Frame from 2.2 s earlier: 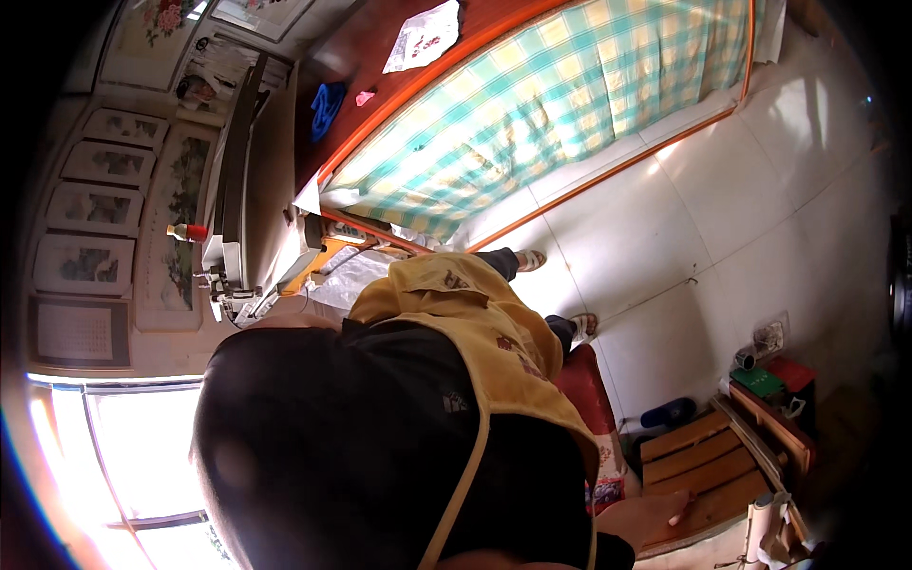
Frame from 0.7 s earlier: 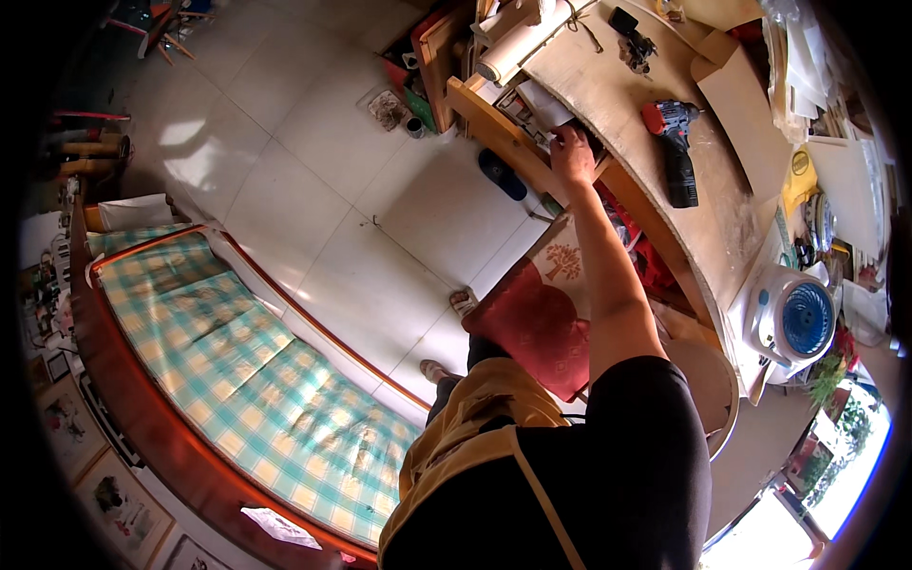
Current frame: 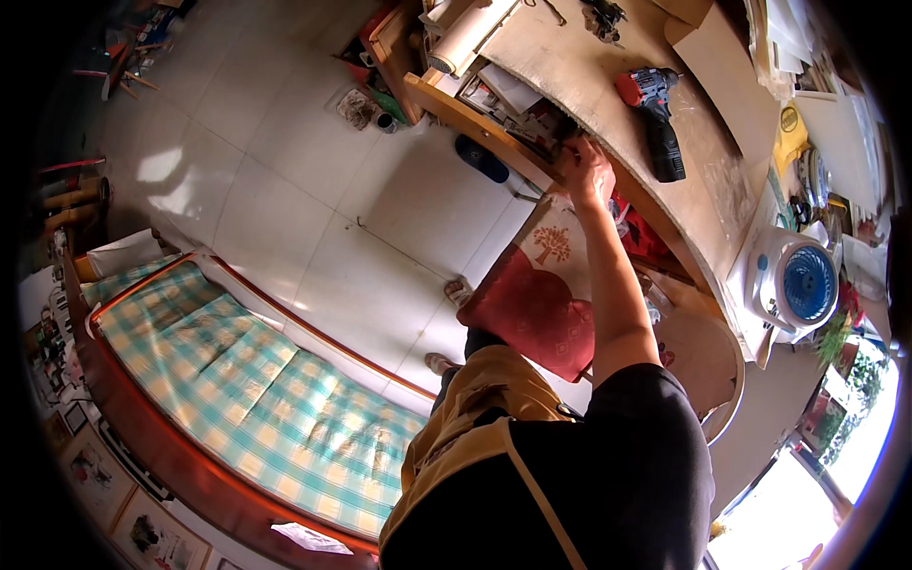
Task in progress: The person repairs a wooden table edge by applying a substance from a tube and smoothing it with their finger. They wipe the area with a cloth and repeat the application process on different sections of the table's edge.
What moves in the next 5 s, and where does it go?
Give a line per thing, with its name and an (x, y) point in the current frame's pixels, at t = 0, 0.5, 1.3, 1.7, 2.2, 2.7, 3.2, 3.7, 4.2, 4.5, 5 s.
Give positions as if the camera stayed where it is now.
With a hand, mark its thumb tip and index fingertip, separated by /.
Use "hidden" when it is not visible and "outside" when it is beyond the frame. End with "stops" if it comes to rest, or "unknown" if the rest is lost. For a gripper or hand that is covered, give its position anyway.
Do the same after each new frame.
white tube with black lettering: hidden hidden (388, 463) (376, 530) (366, 552) (368, 566) (379, 560) (368, 556) (343, 424) (547, 189) hidden
left hand: (337, 452)/(335, 453) (365, 465)/(364, 467) (401, 467)/(381, 455) (383, 529)/(384, 517) (385, 558)/(381, 553) (388, 567)/(389, 568) (397, 557)/(400, 562) (388, 558)/(389, 561) (331, 488)/(312, 476) (318, 419)/(317, 400) (325, 337)/(334, 326)
right hand: (565, 149)/(567, 143) (540, 137)/(538, 123) (387, 464)/(375, 456) (381, 536)/(377, 533) (368, 555)/(367, 551) (370, 567)/(369, 563) (374, 563)/(382, 556) (364, 560)/(369, 556) (340, 418)/(340, 414) (565, 195)/(561, 191) (541, 136)/(544, 128)

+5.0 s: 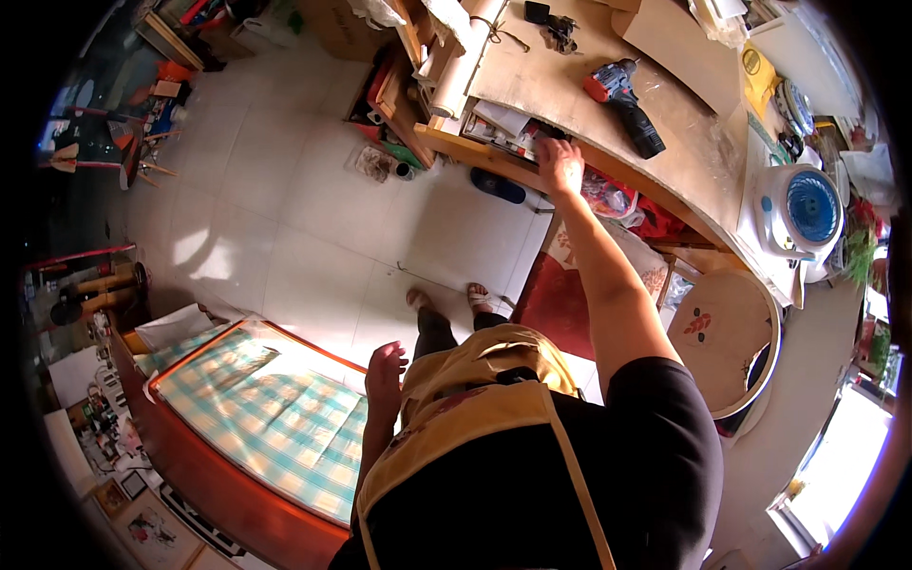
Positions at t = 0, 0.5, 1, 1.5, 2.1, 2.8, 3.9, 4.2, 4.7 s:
white tube with orange nozzle: hidden hidden hidden hidden hidden hidden (409, 396) (434, 478) (480, 555)
small yellowish tube: hidden hidden (486, 153) (381, 193) (349, 253) hidden hidden hidden hidden
left hand: (392, 354)/(397, 345) (361, 298)/(368, 295) (347, 240)/(358, 240) (355, 191)/(365, 181) (326, 267)/(322, 253) (350, 307)/(360, 298) (399, 402)/(398, 400) (439, 478)/(439, 481) (488, 563)/(487, 559)
right hand: (541, 149)/(542, 142) (483, 133)/(505, 134) (486, 168)/(494, 167) (395, 194)/(386, 188) (352, 269)/(359, 276) (508, 130)/(511, 126) (407, 391)/(408, 388) (431, 483)/(433, 475) (476, 549)/(476, 549)

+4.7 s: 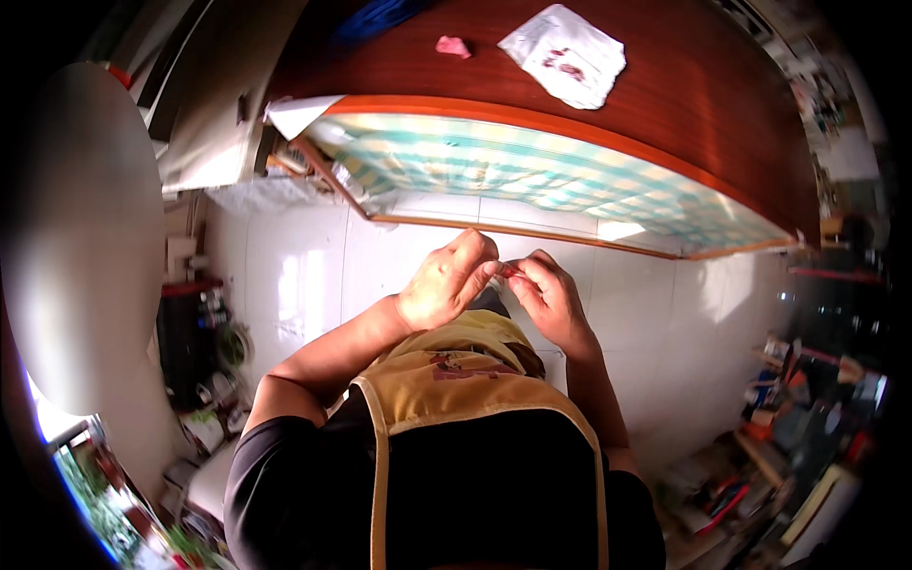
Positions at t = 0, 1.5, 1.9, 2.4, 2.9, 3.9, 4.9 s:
white tube with orange nozzle: (506, 271) (494, 97) (477, 96) (468, 96) (468, 96) (465, 89) (398, 193)
small white tube cap: hidden (422, 278) (433, 322) (432, 334) (431, 334) (430, 335) hidden
left hand: (494, 268)/(492, 264) (422, 276)/(437, 283) (431, 319)/(444, 328) (430, 331)/(442, 339) (430, 332)/(441, 339) (429, 332)/(439, 339) (401, 198)/(417, 205)
right hand: (515, 282)/(510, 271) (495, 103)/(496, 89) (468, 102)/(469, 86) (460, 101)/(460, 88) (461, 100)/(459, 88) (456, 93)/(456, 81) (460, 178)/(473, 129)

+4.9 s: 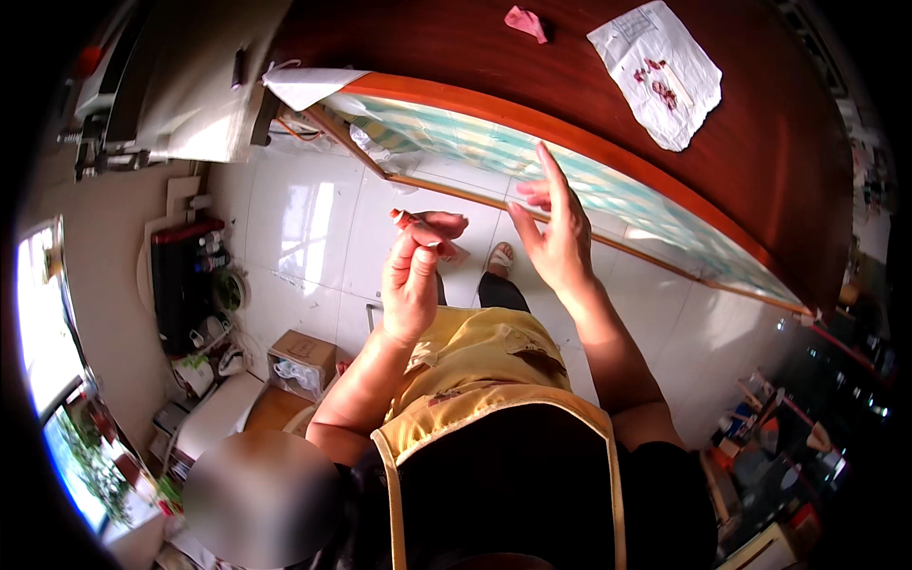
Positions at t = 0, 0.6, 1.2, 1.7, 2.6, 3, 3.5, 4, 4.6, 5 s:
white tube with orange nozzle: (423, 235) (372, 232) (384, 238) (390, 239) (408, 218) (414, 212) (385, 207) (386, 218) stops
left hand: (426, 249)/(445, 253) (371, 238)/(385, 251) (383, 244)/(396, 260) (388, 244)/(399, 260) (419, 263)/(421, 263) (431, 249)/(425, 235) (403, 231)/(398, 235) (404, 243)/(399, 245) stops
right hand: (503, 212)/(534, 152) (472, 172)/(511, 119) (494, 171)/(512, 119) (497, 170)/(513, 121) (441, 237)/(424, 197) (441, 228)/(426, 195) (494, 195)/(522, 134) (498, 179)/(511, 124) stops

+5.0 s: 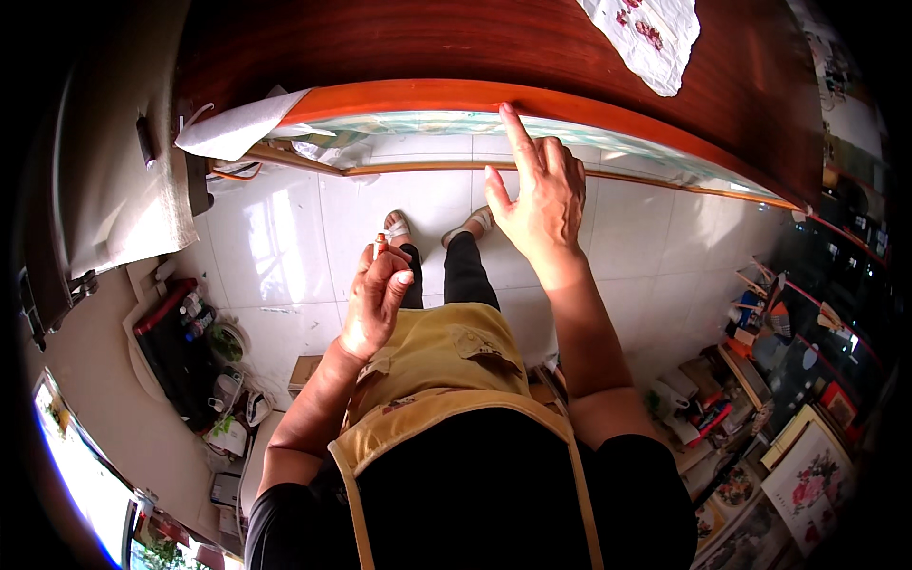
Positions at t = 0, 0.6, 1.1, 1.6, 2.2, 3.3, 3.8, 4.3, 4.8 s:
right hand: (493, 174)/(504, 109) (491, 162)/(503, 105) (494, 159)/(506, 108) (499, 161)/(496, 107) (507, 171)/(501, 113) (489, 170)/(494, 111) (474, 190)/(467, 133) (529, 138)/(539, 90) (495, 171)/(513, 113)

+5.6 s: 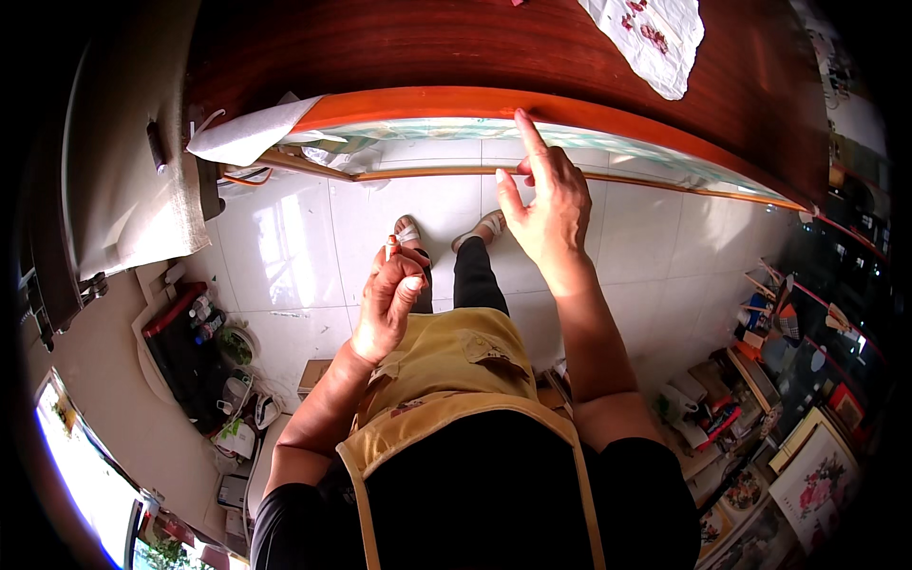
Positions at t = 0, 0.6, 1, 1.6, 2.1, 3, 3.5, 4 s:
small pink cloth: (517, 1) (517, 1) (517, 1) outside (593, 112) (506, 90) (569, 112) (530, 136)
right hand: (503, 176)/(521, 114) (506, 179)/(513, 115) (480, 200)/(484, 139) outside (587, 90)/(588, 89) (522, 101)/(503, 100) (586, 118)/(568, 111) (526, 145)/(532, 125)

